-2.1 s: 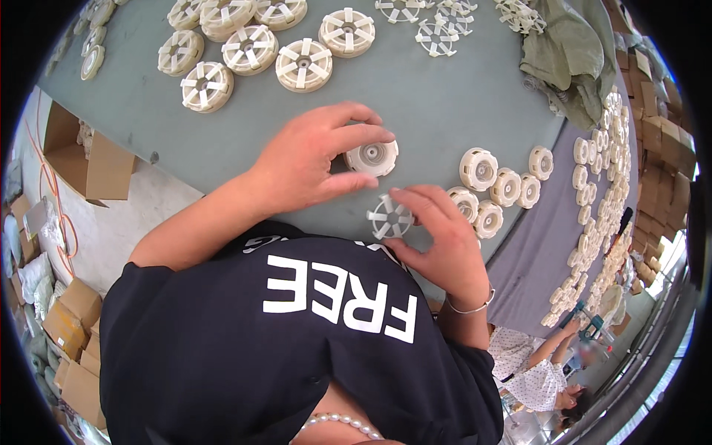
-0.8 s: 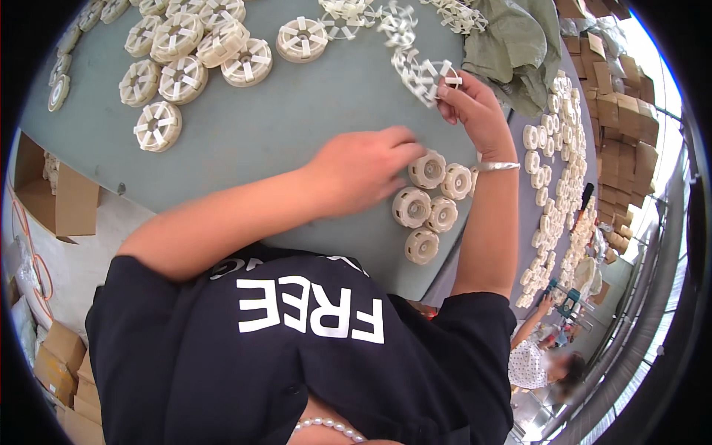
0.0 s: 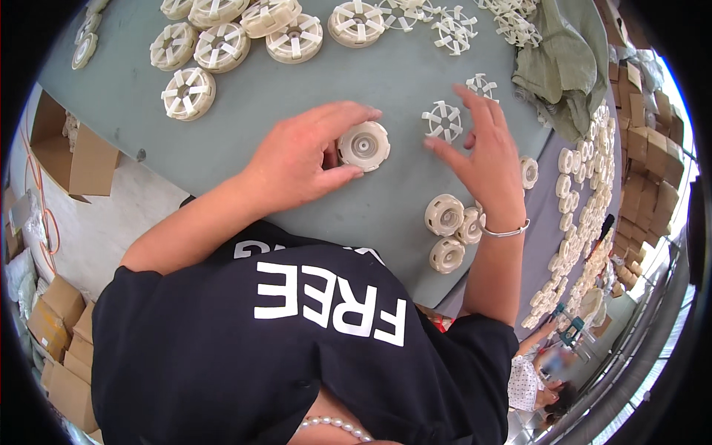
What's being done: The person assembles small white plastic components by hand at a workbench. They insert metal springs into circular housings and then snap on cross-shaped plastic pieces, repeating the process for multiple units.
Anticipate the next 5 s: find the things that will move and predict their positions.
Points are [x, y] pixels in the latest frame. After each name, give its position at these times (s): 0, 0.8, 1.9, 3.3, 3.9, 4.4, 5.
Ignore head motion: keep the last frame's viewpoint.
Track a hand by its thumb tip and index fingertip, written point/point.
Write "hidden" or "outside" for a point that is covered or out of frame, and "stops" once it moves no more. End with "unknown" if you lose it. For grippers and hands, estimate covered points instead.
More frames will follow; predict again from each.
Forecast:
round cream plastic housing: [364, 146] [364, 153] [309, 74] stops
round cream plastic housing: [444, 215] [444, 215] [444, 215] [375, 155] [354, 81] stops
round cream plastic housing: [447, 255] [447, 255] [447, 255] [447, 255] [430, 245] [388, 128] [386, 134]
white spoked plastic piece: [442, 121] [366, 153] [309, 73] stops
white spoked plastic piece: hidden [488, 122] [461, 130] [380, 153] [354, 80] stops
white spoked plastic piece: [482, 88] [482, 88] [482, 88] [482, 88] [502, 283] [427, 249] [427, 249]
left hand: [352, 169]/[380, 114] [342, 151]/[359, 121] [402, 214]/[427, 177] [361, 172]/[385, 130] [411, 258]/[439, 229] [370, 153]/[401, 111] [376, 164]/[398, 122]
right hand: [435, 138]/[461, 96] [369, 185]/[383, 138] [461, 134]/[476, 113] [442, 143]/[461, 107] [511, 283]/[500, 267] [542, 167]/[541, 157] [523, 76]/[527, 65]

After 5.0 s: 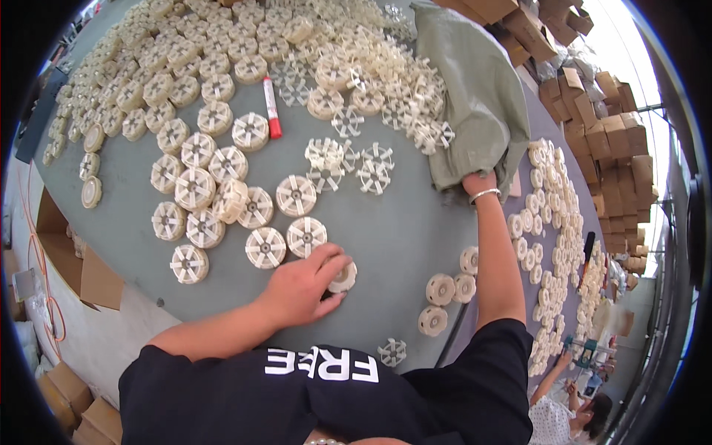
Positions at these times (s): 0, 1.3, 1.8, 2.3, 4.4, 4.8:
round cream plastic housing: [339, 274] [349, 294] [344, 293] [348, 297] stops
round cream plastic housing: [433, 320] [433, 320] [383, 287] stops
white spoked plastic piece: [392, 353] [392, 353] [392, 353] hidden [399, 339] [364, 318]
bunch of metal springs: hidden [328, 313] [315, 306] [317, 315] [325, 299] [309, 301]
metal coil spring: hidden [464, 287] [400, 298] [356, 309] [347, 294] [348, 295]
left hand: [338, 296]/[347, 262] [345, 286]/[350, 301] [336, 313]/[343, 274] [354, 325]/[351, 300] [345, 312]/[349, 281] [341, 306]/[339, 271]
right hand: [460, 162]/[462, 149] [457, 293]/[470, 280] [394, 308]/[402, 289] [364, 320]/[367, 307] [396, 351]/[407, 319] [367, 321]/[373, 293]

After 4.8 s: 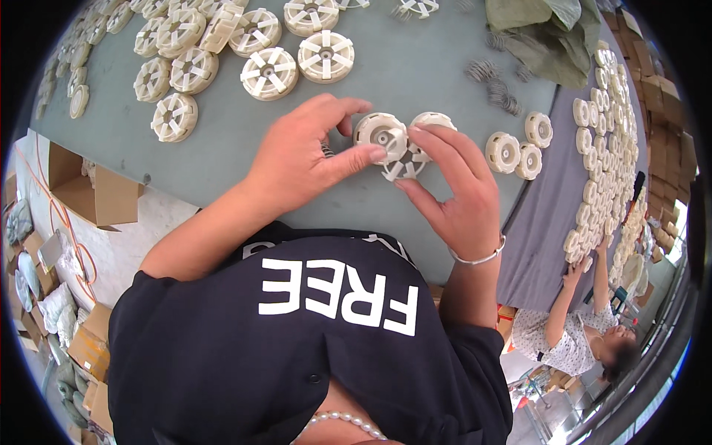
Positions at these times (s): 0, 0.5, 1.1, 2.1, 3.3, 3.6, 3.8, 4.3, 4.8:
round cream plastic housing: [382, 138] [381, 131] [318, 89] stops
round cream plastic housing: [433, 129] [433, 129] [433, 129] [433, 129] [433, 129] [433, 129] [428, 134] [362, 128] [364, 147]
white spoked plastic piece: [405, 159] [381, 130] [318, 88] stops
white spoked plastic piece: hidden hidden hidden hidden hidden hidden hidden outside [439, 128]
bunch of metal springs: [327, 147] hidden hidden [459, 181] [382, 234] [377, 169] [343, 165] hidden hidden
left hand: [372, 152]/[370, 108] [365, 136]/[371, 94] [370, 146]/[385, 100] [449, 176]/[449, 165] [436, 237]/[416, 257] [412, 157]/[416, 171] [380, 141]/[385, 143] [321, 137]/[327, 114] [361, 162]/[371, 115]
right hand: [408, 179]/[417, 133] [383, 153]/[387, 113] [520, 76]/[530, 68] [468, 191]/[485, 171] [500, 196]/[519, 181] [509, 164]/[520, 145] [438, 150]/[443, 123] [419, 7]/outside [429, 161]/[453, 116]

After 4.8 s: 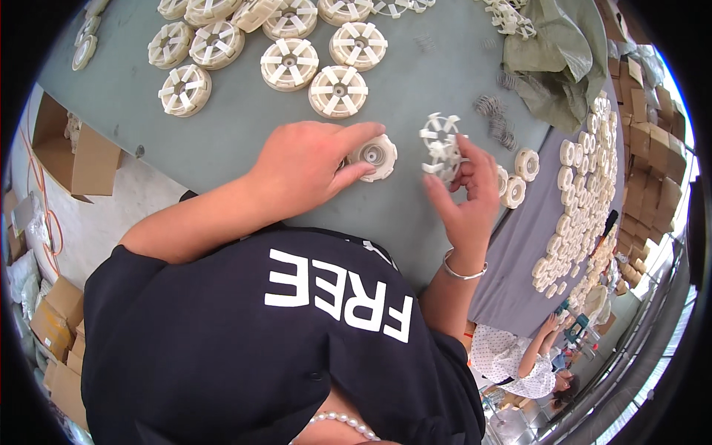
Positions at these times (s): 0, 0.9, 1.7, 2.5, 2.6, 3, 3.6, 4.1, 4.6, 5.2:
round cream plastic housing: [372, 157] [375, 161] [325, 148] [273, 105] stops
round cream plastic housing: [500, 181] [500, 181] [500, 181] [500, 181] [463, 134] [411, 168] [411, 165] [401, 187] [357, 74] [357, 74]
white spoked plastic piece: [442, 150] [376, 161] [326, 147] [273, 104] stops
white spoked plastic piece: [439, 130] hidden [446, 189] [464, 213] [459, 213] [461, 209] [412, 165] [400, 186] [358, 73] [358, 73]
bunch of metal springs: hidden hidden [281, 158] [340, 167] [347, 168] [374, 173] hidden hidden [362, 202] [348, 137]
left hand: [364, 170]/[383, 127] [363, 159]/[365, 126] [310, 178]/[327, 116] [443, 167]/[460, 111] [455, 158]/[468, 110] [397, 194]/[422, 148] [400, 175]/[411, 133] [387, 194]/[406, 152] [382, 218]/[388, 204] [369, 147]/[381, 126]
right hand: [426, 179]/[456, 141] [377, 188]/[392, 143] [444, 207]/[450, 194] [482, 208]/[481, 201] [472, 210]/[483, 199] [447, 228]/[470, 194] [404, 191]/[428, 152] [466, 190]/[492, 177] [530, 170]/[545, 170] [431, 72]/[437, 63]

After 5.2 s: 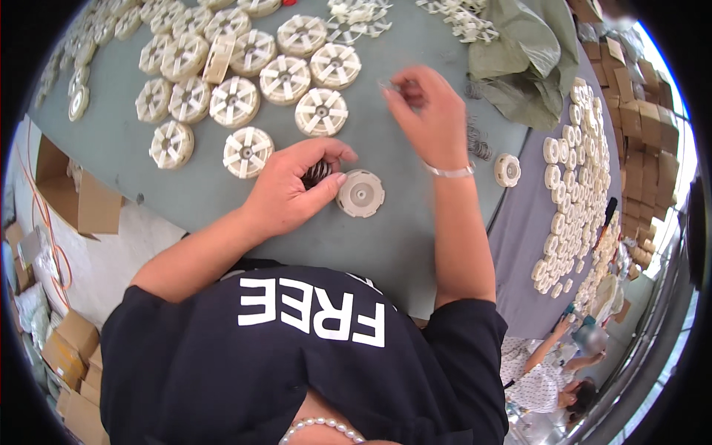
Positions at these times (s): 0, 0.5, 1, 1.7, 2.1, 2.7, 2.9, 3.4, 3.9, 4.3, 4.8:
round cream plastic housing: [360, 194] [364, 196] [364, 198] [362, 210] stops
white spoked plastic piece: hidden hidden hidden [453, 212] [463, 201] [443, 195] [451, 171] [446, 160] [456, 187] [445, 198] [364, 206]
stack of white spoked plastic pieces: hidden hidden hidden [431, 197] [456, 192] [426, 174] [433, 161] [434, 156] [411, 153] [402, 149] [402, 149]
bunch of metal springs: [317, 174] hidden hidden hidden hidden [389, 168] hidden hidden hidden [312, 184] [327, 209]
left hand: [337, 179]/[347, 158] [358, 224]/[371, 177] [360, 224]/[371, 179] [351, 231]/[369, 189] [349, 230]/[369, 186] [421, 193]/[417, 169] [421, 178]/[419, 177] [423, 173]/[411, 165] [403, 154]/[397, 138] [336, 184]/[349, 171] [353, 212]/[360, 179]
right hand: [390, 95]/[395, 85] [391, 158]/[389, 147] [396, 86]/[383, 68] [467, 216]/[487, 188] [449, 217]/[478, 189] [426, 208]/[455, 170] [447, 185]/[470, 161] [434, 178]/[460, 146] [447, 194]/[462, 163] [435, 217]/[455, 185] [368, 234]/[368, 188]

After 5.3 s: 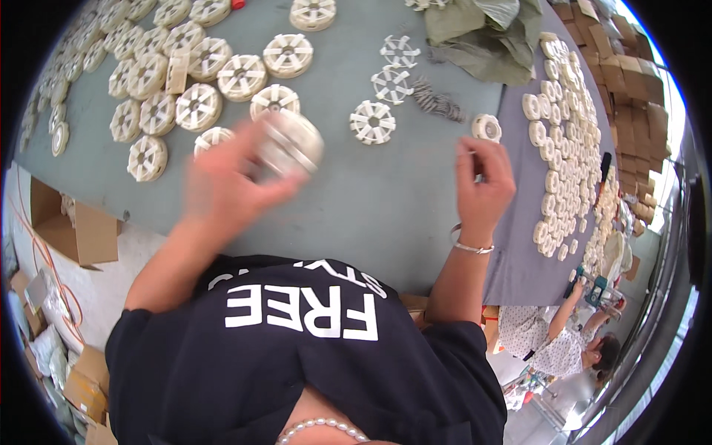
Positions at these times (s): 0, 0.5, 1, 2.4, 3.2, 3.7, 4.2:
round cream plastic housing: [289, 145] [208, 1] [208, 1] hidden hidden hidden hidden
round cream plastic housing: [486, 129] [410, 175] [351, 191] [323, 185] [327, 189] [329, 193] [329, 197]
white spoked plastic piece: [392, 83] [392, 83] [421, 73] [327, 184] [357, 172] [334, 190] [332, 195]
left hand: [295, 176]/[274, 131] [322, 195]/[340, 170] [356, 214]/[350, 162] [310, 196]/[318, 156] [315, 210]/[325, 163] [312, 214]/[323, 170] [316, 210]/[327, 166]
right hand: [455, 151]/[464, 136] [405, 191]/[423, 164] [427, 89]/[427, 79] [333, 214]/[332, 167] [356, 201]/[360, 155] [339, 214]/[343, 169] [333, 221]/[345, 180]

